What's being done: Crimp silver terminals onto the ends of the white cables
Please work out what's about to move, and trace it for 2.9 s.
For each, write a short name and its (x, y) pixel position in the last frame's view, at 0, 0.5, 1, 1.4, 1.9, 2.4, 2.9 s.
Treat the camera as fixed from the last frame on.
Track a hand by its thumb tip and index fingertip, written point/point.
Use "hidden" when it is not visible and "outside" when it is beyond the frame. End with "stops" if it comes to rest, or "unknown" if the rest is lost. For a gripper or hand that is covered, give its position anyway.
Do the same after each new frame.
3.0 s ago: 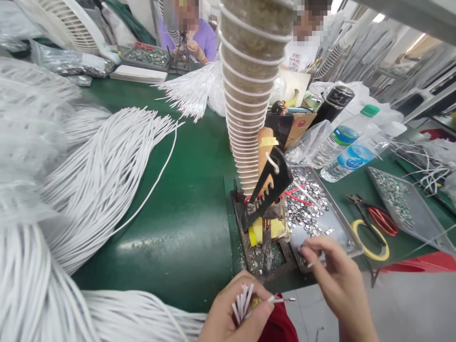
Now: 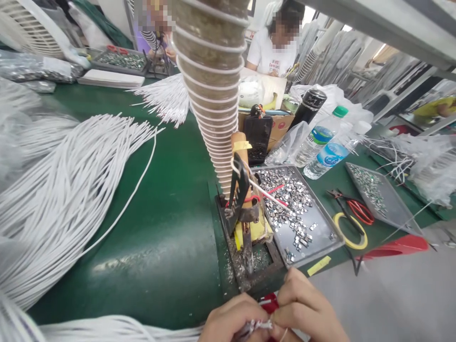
bunch of white cables: (251, 328) (238, 320) (225, 313) (225, 311) (218, 298) (217, 302) (218, 293)
small silver terminal: hidden hidden (277, 269) (260, 296) (262, 285) (258, 286) (258, 283)
right hand: (269, 326)/(271, 327) (285, 220)/(282, 223) (285, 268)/(281, 271) (271, 296)/(264, 299) (273, 289)/(269, 297) (265, 291)/(261, 295) (269, 290)/(263, 295)

